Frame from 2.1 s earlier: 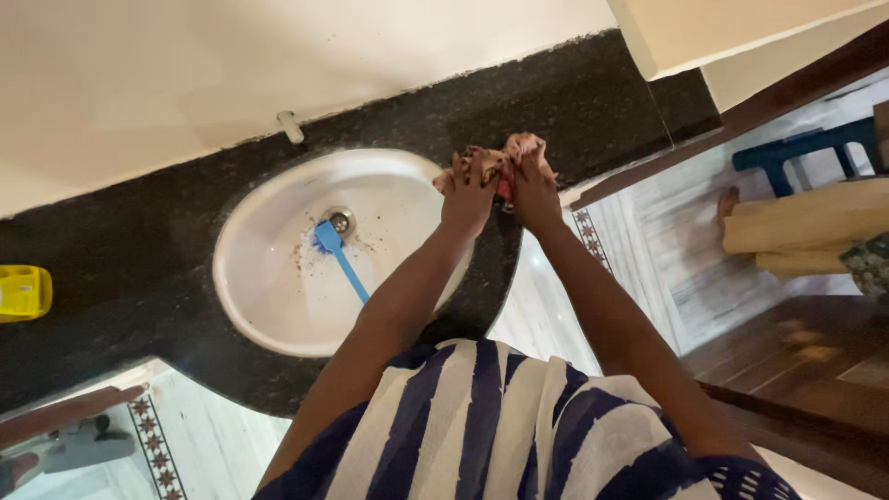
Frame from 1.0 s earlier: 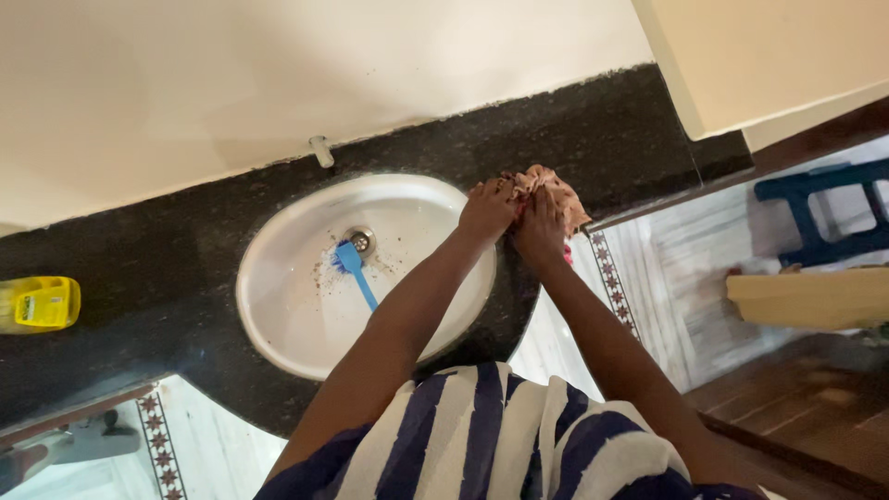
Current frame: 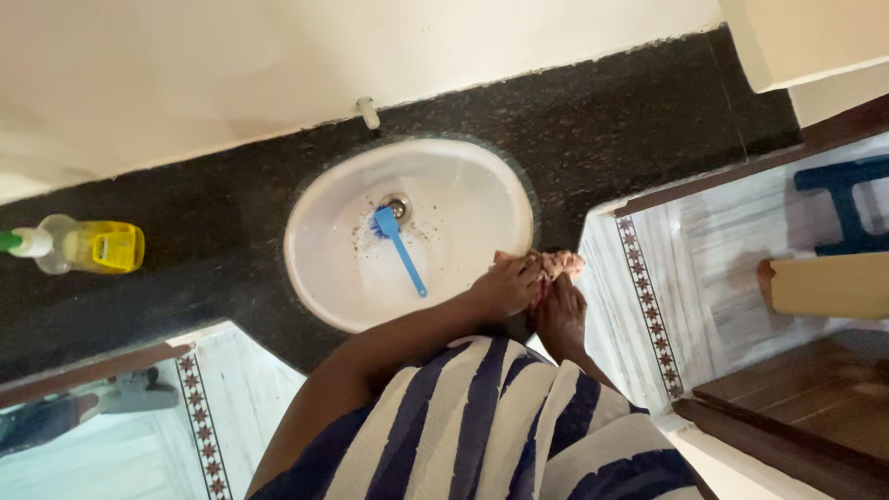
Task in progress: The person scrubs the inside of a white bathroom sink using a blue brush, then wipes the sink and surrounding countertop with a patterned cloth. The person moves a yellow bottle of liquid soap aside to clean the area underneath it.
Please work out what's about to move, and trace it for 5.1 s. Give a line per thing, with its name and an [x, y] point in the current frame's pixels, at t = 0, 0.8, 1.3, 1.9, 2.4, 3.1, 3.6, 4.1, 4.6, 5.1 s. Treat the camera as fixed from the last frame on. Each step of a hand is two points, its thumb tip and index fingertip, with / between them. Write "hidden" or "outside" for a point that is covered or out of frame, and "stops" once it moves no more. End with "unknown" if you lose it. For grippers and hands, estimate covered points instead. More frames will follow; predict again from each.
pink patterned cloth: [545, 268] [466, 131] [345, 145] [236, 214] [222, 245] [247, 227] [263, 281] [290, 174] [381, 136] [496, 177]
left hand: [529, 296]/[533, 282] [445, 160]/[438, 140] [301, 165]/[296, 151] [215, 268]/[201, 248] [256, 285]/[218, 252] [264, 259]/[261, 229] [285, 303]/[275, 284] [305, 202]/[303, 182] [390, 163]/[390, 141] [499, 209]/[511, 181]
right hand: [536, 305]/[549, 281] [456, 149]/[465, 117] [343, 168]/[347, 134] [255, 258]/[231, 234] [252, 261]/[229, 239] [299, 266]/[286, 241] [316, 310]/[297, 288] [335, 194]/[313, 184] [412, 149]/[399, 135] [524, 209]/[514, 184]

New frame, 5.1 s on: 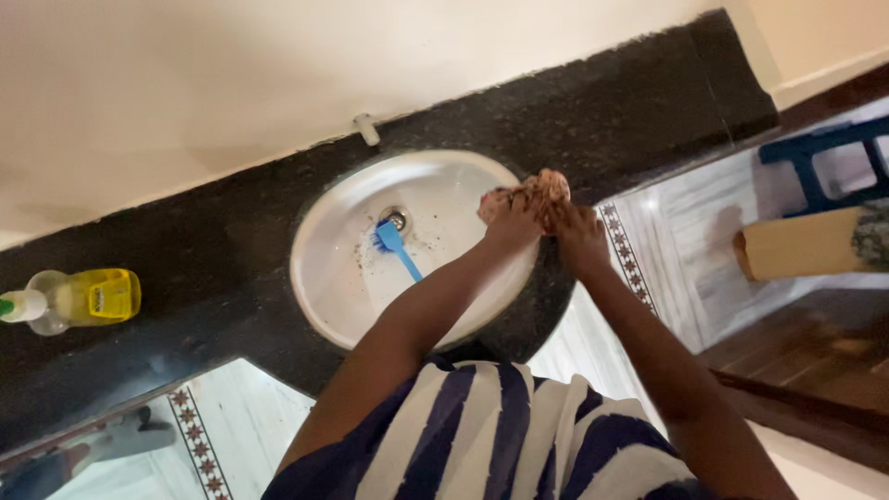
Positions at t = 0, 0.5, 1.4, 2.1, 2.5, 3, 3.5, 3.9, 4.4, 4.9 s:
pink patterned cloth: [531, 199] [518, 287] [278, 244] [410, 362] [324, 319] [249, 263] [412, 341] [502, 301] [418, 337] [488, 270]
left hand: [534, 231]/[545, 201] [508, 325]/[514, 316] [262, 279]/[263, 250] [407, 399]/[408, 380] [308, 349]/[306, 342] [241, 302]/[238, 286] [409, 380]/[404, 356] [486, 355]/[485, 339] [375, 385]/[387, 350] [468, 309]/[474, 284]
right hand: [562, 232]/[550, 206] [534, 330]/[535, 310] [311, 267]/[296, 256] [433, 399]/[417, 381] [340, 347]/[333, 325] [269, 287]/[247, 277] [421, 382]/[411, 362] [521, 319]/[510, 303] [417, 366]/[409, 340] [490, 273]/[482, 261]

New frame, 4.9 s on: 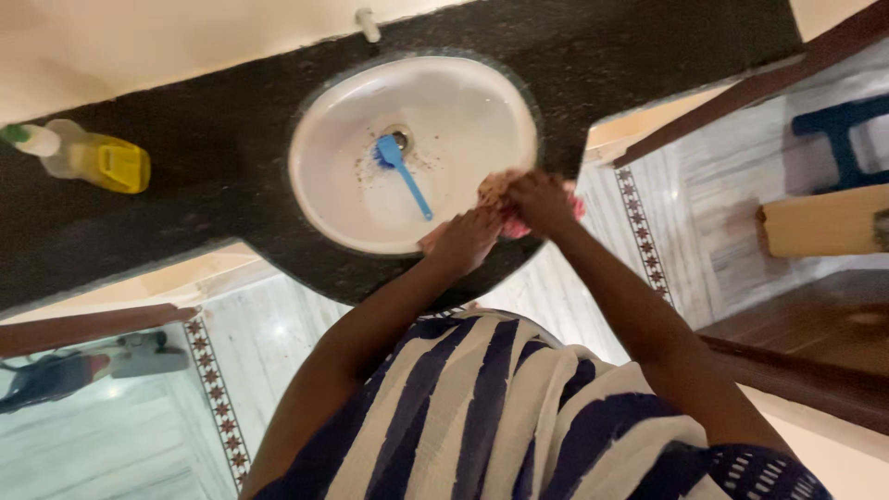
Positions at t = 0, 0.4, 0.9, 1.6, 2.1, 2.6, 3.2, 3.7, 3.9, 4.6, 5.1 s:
pink patterned cloth: [511, 203] [515, 212] [506, 244] [552, 137] [550, 196] [563, 161] [549, 41] [601, 128] [606, 113] [503, 18] [391, 40]
left hand: [490, 240]/[498, 216] [493, 248]/[504, 220] [486, 276]/[496, 255] [542, 170]/[543, 144] [544, 230]/[539, 223] [560, 192]/[568, 170] [530, 70]/[540, 43] [613, 169]/[620, 133] [597, 146]/[614, 115] [492, 53]/[494, 22] [379, 81]/[382, 47]
right hand: [512, 206]/[505, 194] [525, 237]/[519, 220] [502, 275]/[514, 250] [558, 154]/[564, 129] [559, 221]/[558, 196] [573, 187]/[582, 162] [558, 64]/[567, 37] [580, 179]/[602, 143] [576, 158]/[595, 126] [493, 69]/[506, 20] [399, 91]/[397, 51]

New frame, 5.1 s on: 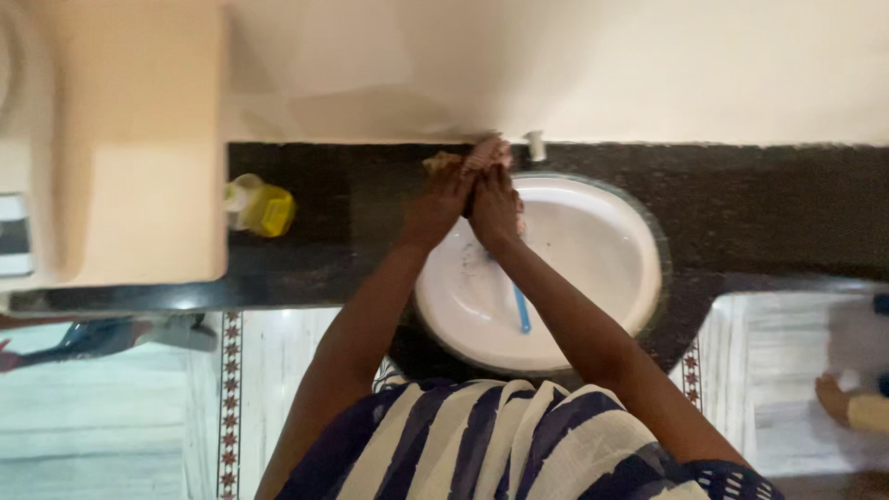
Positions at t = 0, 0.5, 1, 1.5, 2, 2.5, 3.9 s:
pink patterned cloth: [479, 165] [372, 177] [462, 152] [367, 174] [388, 328] [380, 248] [398, 244]
left hand: [456, 199]/[469, 172] [381, 212]/[372, 184] [455, 179]/[459, 155] [355, 193]/[354, 172] [374, 357]/[378, 334] [370, 280]/[374, 252] [381, 268]/[397, 243]
right hand: [471, 206]/[481, 173] [400, 195]/[386, 180] [469, 183]/[477, 158] [369, 207]/[368, 179] [407, 364]/[398, 343] [406, 276]/[400, 266] [404, 278]/[423, 276]

